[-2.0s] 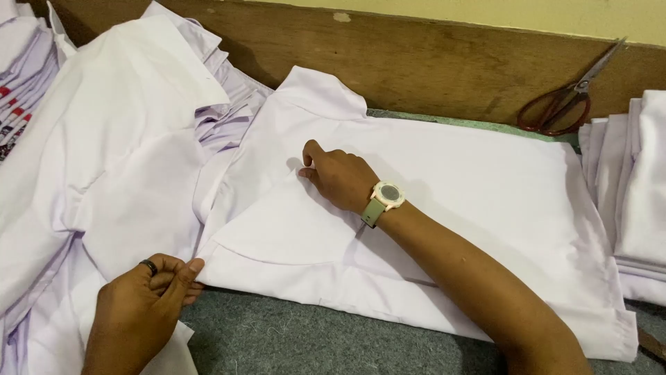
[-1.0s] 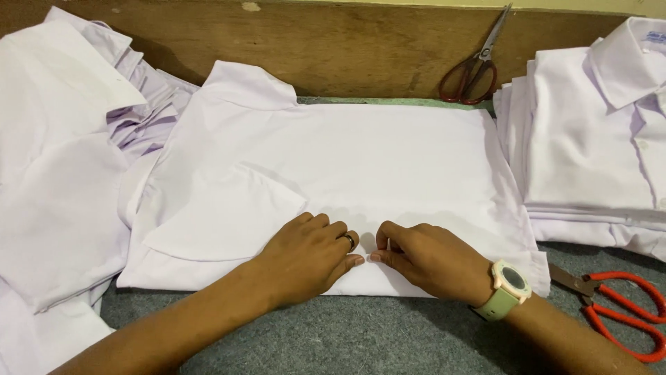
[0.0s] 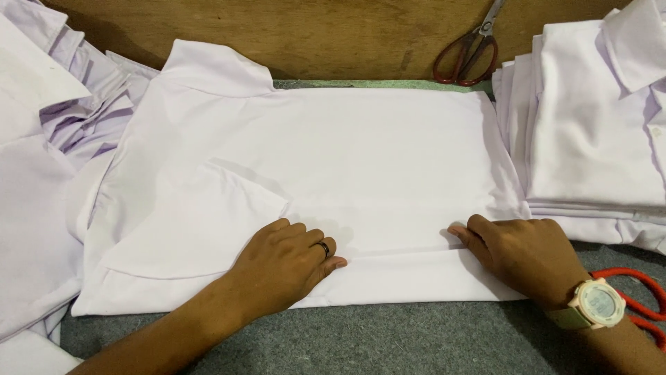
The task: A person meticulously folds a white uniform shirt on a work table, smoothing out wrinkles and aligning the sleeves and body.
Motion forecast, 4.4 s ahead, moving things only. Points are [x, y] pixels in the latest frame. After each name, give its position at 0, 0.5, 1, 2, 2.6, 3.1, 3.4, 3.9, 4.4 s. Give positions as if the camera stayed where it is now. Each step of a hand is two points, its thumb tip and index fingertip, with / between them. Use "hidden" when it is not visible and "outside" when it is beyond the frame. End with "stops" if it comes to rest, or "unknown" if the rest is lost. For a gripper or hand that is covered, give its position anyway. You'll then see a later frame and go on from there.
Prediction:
scissors with bright red handles: [626, 286] [626, 286] [592, 272] [659, 325] stops
right hand: [459, 236]/[485, 239] [481, 231]/[510, 245] [564, 277]/[575, 248] [533, 259]/[530, 255] [518, 260]/[513, 235] [479, 254]/[482, 256] [531, 242]/[542, 250] [451, 256]/[464, 254] [509, 255]/[508, 251]

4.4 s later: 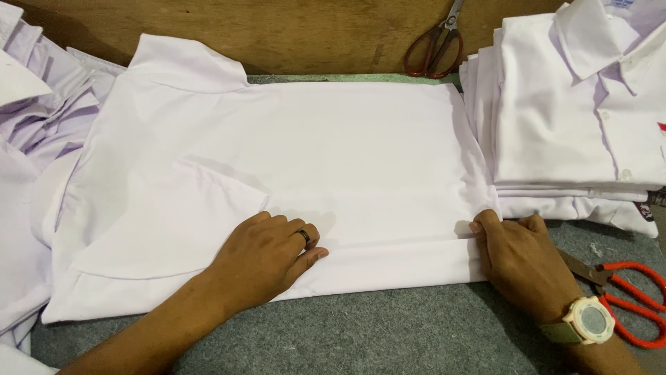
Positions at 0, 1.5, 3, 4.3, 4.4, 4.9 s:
left hand: [324, 251]/[306, 245] [353, 304]/[357, 240] [231, 354]/[232, 284] [173, 344]/[136, 269] [164, 340]/[124, 273] [87, 292]/[65, 290]
right hand: [482, 237]/[482, 233] [454, 281]/[460, 222] [364, 329]/[364, 260] [470, 299]/[465, 243] [476, 297]/[477, 240] [409, 313]/[405, 250]

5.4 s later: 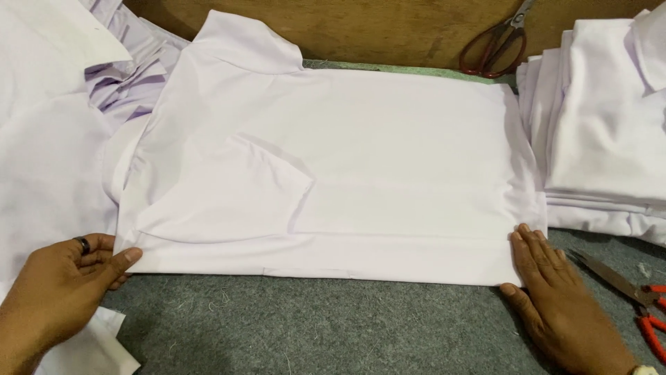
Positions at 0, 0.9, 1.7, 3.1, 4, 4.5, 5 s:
left hand: [135, 252]/[126, 249] [139, 241]/[130, 260] [137, 239]/[130, 242] [218, 134]/[216, 133] [322, 211]/[325, 171] [317, 212]/[322, 173] [209, 203]/[217, 176]
right hand: [503, 289]/[513, 234] [439, 296]/[444, 235] [508, 279]/[522, 224] [356, 232]/[365, 226] [383, 296]/[380, 227] [490, 285]/[482, 221] [488, 288]/[481, 225]

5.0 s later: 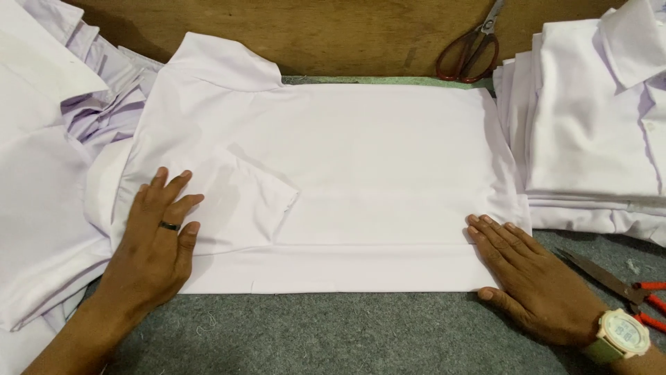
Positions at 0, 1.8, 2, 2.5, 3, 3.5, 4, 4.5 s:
white uniform shirt: [312, 187] [307, 262] [307, 262] [306, 252] [305, 257] [308, 273] stops
right hand: [476, 293]/[465, 230] [550, 324]/[533, 298] [505, 197]/[493, 176] [477, 137]/[475, 137] [511, 151]/[507, 138] [531, 181]/[518, 167] [517, 173]/[516, 168] [521, 185]/[517, 170]

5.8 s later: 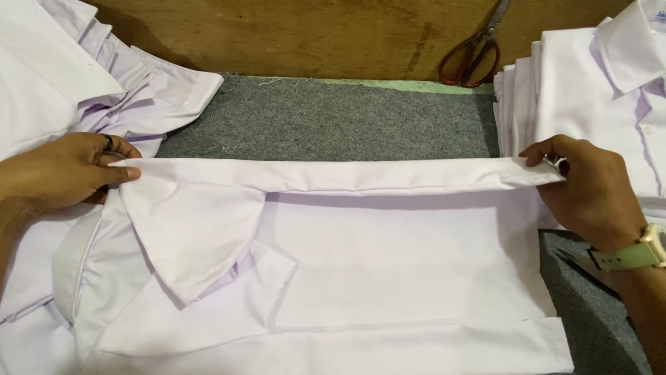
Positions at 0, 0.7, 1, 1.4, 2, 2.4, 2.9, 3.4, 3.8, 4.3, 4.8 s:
left hand: [138, 170]/[142, 168] [169, 243]/[210, 196] [172, 292]/[219, 247] [179, 276]/[203, 257] [151, 215]/[159, 181] [151, 164]/[148, 180] [142, 162]/[147, 173] [244, 181]/[243, 136] [275, 182]/[254, 144] [230, 167]/[200, 145] [225, 164]/[190, 131]
right hand: [544, 180]/[528, 162] [478, 180]/[470, 161] [454, 198]/[442, 190] [480, 186]/[473, 188] [456, 206]/[448, 181] [391, 170]/[389, 167] [449, 145]/[471, 151] [358, 168]/[370, 136] [354, 189]/[367, 149] [424, 174]/[443, 145] [432, 169]/[446, 138]

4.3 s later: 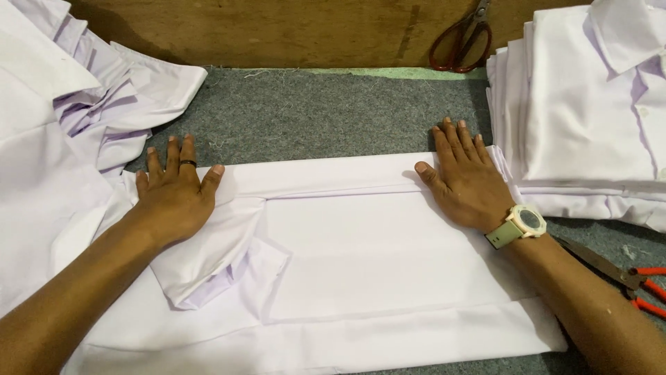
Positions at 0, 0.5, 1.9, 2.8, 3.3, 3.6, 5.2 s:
white uniform shirt: [307, 262] [313, 266] [322, 265] [351, 200] [354, 204] [355, 203] [343, 243]
left hand: [217, 163]/[186, 142] [209, 161]/[173, 128] [116, 257]/[73, 236] [148, 89]/[158, 70] [474, 346]/[488, 326] [503, 345]/[502, 341] outside
right hand: [415, 164]/[435, 134] [422, 158]/[437, 126] [424, 160]/[422, 151] [496, 162]/[517, 165] [522, 187]/[544, 171] [537, 192]/[548, 182] [354, 204]/[352, 190]

